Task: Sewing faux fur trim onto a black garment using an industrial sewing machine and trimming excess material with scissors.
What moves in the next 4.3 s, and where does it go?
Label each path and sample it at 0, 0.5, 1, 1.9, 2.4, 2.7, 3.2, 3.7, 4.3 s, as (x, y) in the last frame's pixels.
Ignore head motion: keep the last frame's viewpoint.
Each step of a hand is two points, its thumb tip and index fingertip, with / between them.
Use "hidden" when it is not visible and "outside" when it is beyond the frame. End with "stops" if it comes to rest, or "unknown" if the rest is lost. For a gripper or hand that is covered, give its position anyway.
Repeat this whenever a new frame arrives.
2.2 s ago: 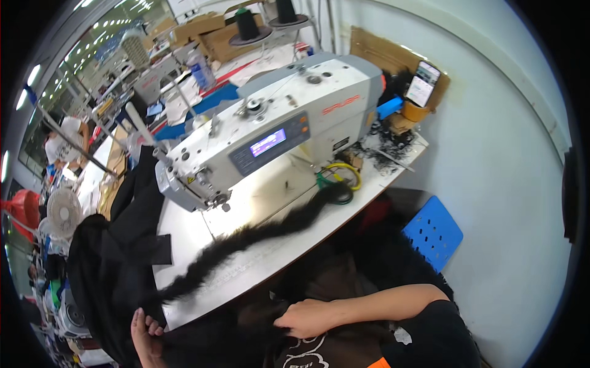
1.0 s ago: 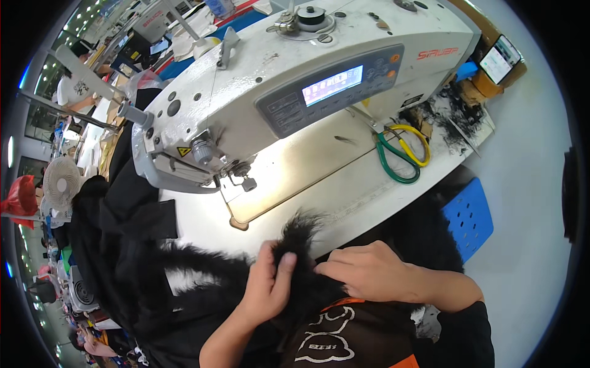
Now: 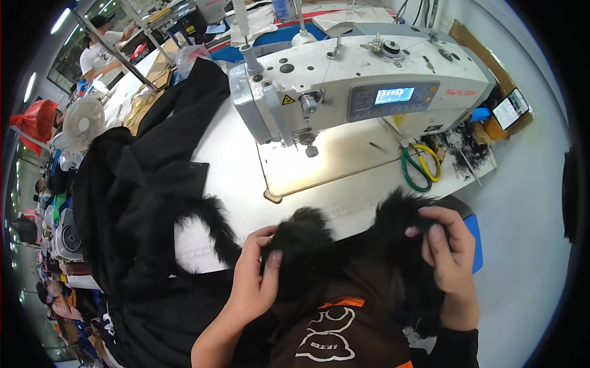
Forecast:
narrow black faux fur strip: (341, 253) (256, 221) (257, 227) (306, 242) (309, 251) (238, 258) (223, 273) (279, 265) (331, 254)
left hand: (276, 246)/(274, 237) (251, 217)/(263, 215) (245, 226)/(250, 218) (292, 243)/(296, 239) (295, 247)/(300, 244) (210, 207)/(232, 211) (97, 207)/(106, 190) (263, 242)/(262, 252) (305, 252)/(309, 250)
right hand: (429, 227)/(420, 210) (305, 306)/(301, 294) (330, 302)/(319, 286) (320, 233)/(313, 204) (318, 232)/(310, 210) (271, 294)/(262, 255) (324, 286)/(315, 275) (336, 277)/(331, 270) (376, 246)/(372, 237)

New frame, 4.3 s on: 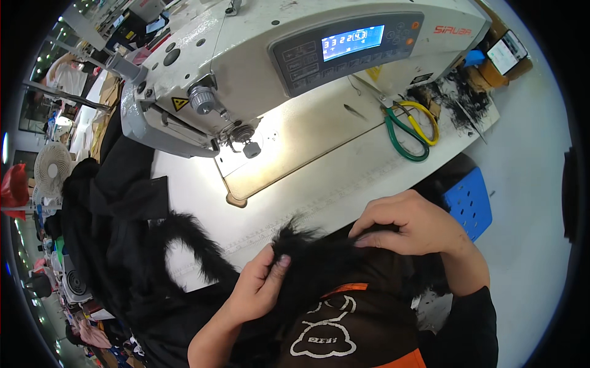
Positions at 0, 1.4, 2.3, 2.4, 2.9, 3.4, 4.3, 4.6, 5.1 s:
green and yellow handled scissors: (401, 119) (396, 125) (427, 249) (432, 251) (418, 227) (388, 217) (350, 230) (348, 235) (361, 227)
wide black faux fur strip: (208, 256) (208, 256) (208, 256) (208, 256) (208, 256) (246, 272) (244, 269) (242, 269) (247, 266)
narrow black faux fur strip: (313, 258) (330, 230) (402, 233) (403, 246) hidden hidden hidden hidden hidden
left hand: (285, 258)/(291, 252) (321, 236)/(333, 223) (394, 236)/(381, 244) (396, 235)/(382, 242) (367, 251)/(356, 253) (347, 251)/(349, 227) (333, 226)/(336, 204) (339, 226)/(339, 204) (344, 218)/(338, 191)
right hand: (365, 242)/(359, 233) (414, 148)/(412, 114) (411, 276)/(417, 245) (416, 270)/(422, 246) (386, 256)/(398, 222) (363, 242)/(371, 212) (359, 254)/(349, 220) (359, 254)/(352, 223) (372, 245)/(366, 212)

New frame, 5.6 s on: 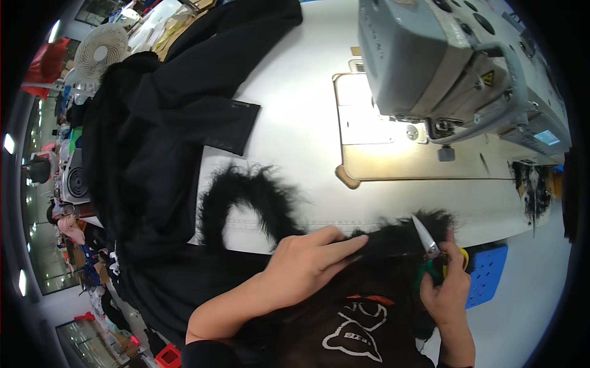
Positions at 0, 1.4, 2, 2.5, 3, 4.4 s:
green and yellow handled scissors: (435, 256) (440, 254) (444, 223) (470, 222) (448, 210) (444, 241)
wide black faux fur strip: (373, 244) (336, 234) (441, 169) (438, 145) (445, 149) (475, 129)
left hand: (346, 260)/(362, 237) (264, 252)/(270, 227) (352, 202)/(351, 192) (399, 158)/(391, 162) (403, 162)/(398, 155) (389, 250)/(400, 215)
right hand: (433, 275)/(444, 246) (438, 272)/(450, 243) (449, 239)/(455, 208) (464, 218)/(473, 196) (438, 216)/(445, 223) (408, 258)/(430, 228)

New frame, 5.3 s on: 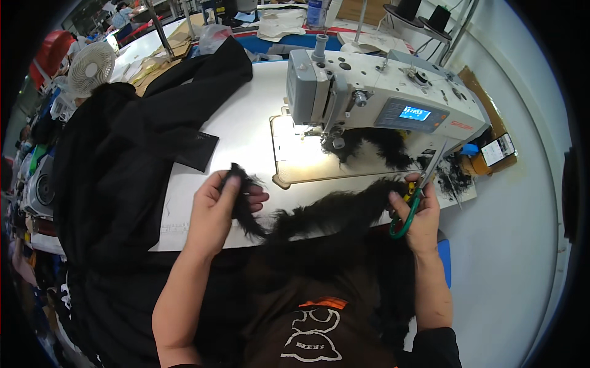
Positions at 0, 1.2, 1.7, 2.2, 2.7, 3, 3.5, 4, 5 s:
green and yellow handled scissors: (416, 191) (421, 195) (389, 208) (384, 237) (375, 247) (378, 245) (382, 238) (386, 235) (364, 259)
narrow black faux fur strip: (318, 216) (338, 202) (352, 216) (344, 249) (347, 261) (351, 255) (317, 239) (347, 240) (348, 218)
left hand: (234, 176)/(244, 177) (335, 208)/(332, 219) (343, 221)/(344, 228) (327, 262)/(318, 269) (324, 278)/(313, 277) (338, 265)/(328, 266) (236, 224)/(232, 215) (332, 243)/(341, 228) (321, 233)/(335, 216)
right hand: (391, 196)/(406, 177) (399, 201)/(410, 180) (365, 216)/(379, 197) (358, 248)/(371, 229) (355, 266)/(364, 241) (359, 261)/(367, 238) (361, 248)/(374, 229) (364, 243)/(376, 226) (356, 268)/(362, 256)

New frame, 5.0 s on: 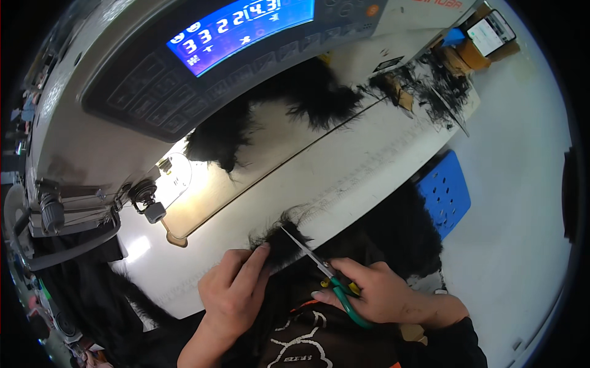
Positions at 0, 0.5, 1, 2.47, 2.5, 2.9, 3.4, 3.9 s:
green and yellow handled scissors: (332, 278) (335, 277) (333, 276) (365, 243) (369, 232) (307, 289) (234, 252) (282, 228)
narrow black faux fur strip: (279, 248) (284, 245) (279, 246) (228, 255) (225, 247) (246, 170) (246, 168) (232, 170)
left hand: (261, 266)/(265, 245) (262, 264)/(267, 242) (261, 266)/(264, 243) (175, 294)/(167, 288) (174, 287)/(166, 281) (175, 218)/(179, 215) (176, 220)/(186, 217) (111, 222)/(127, 222)
right hand: (320, 301)/(331, 271) (323, 298)/(333, 271) (322, 298)/(331, 274) (346, 249)/(352, 241) (346, 242)/(354, 237) (290, 303)/(291, 285) (210, 268)/(247, 273) (269, 254)/(295, 237)

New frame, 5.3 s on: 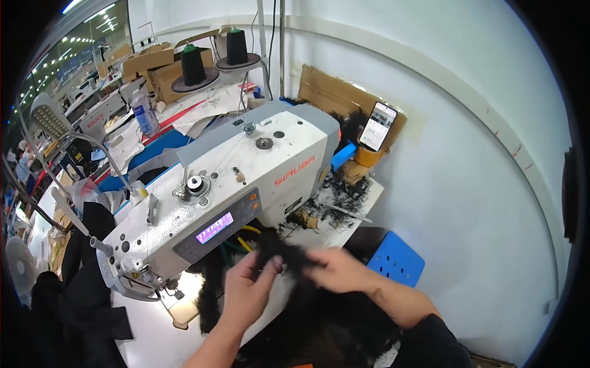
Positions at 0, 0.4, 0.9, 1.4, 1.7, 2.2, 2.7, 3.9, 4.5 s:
green and yellow handled scissors: (242, 241) (242, 241) (242, 241) (239, 248) (272, 261) (317, 233) (306, 231) stops
narrow black faux fur strip: (212, 281) (212, 281) (212, 281) (215, 275) (216, 271) (225, 275) (225, 293) (223, 318) (203, 317)
short black faux fur offcut: (284, 256) (371, 78) hidden hidden hidden hidden hidden hidden hidden
left hand: (275, 264)/(273, 255) (241, 317)/(236, 304) (219, 309)/(206, 291) (214, 305)/(205, 294) (213, 305)/(202, 295) (192, 311)/(193, 307) (227, 343)/(221, 334) (189, 334)/(186, 321) (183, 312)/(183, 300)
right hand: (310, 264)/(305, 262) (377, 84)/(377, 87) (341, 212)/(345, 212) (251, 245)/(243, 225) (291, 268)/(276, 244) (323, 245)/(327, 226) (241, 310)/(240, 322) (230, 294)/(227, 289) (217, 297)/(204, 288)

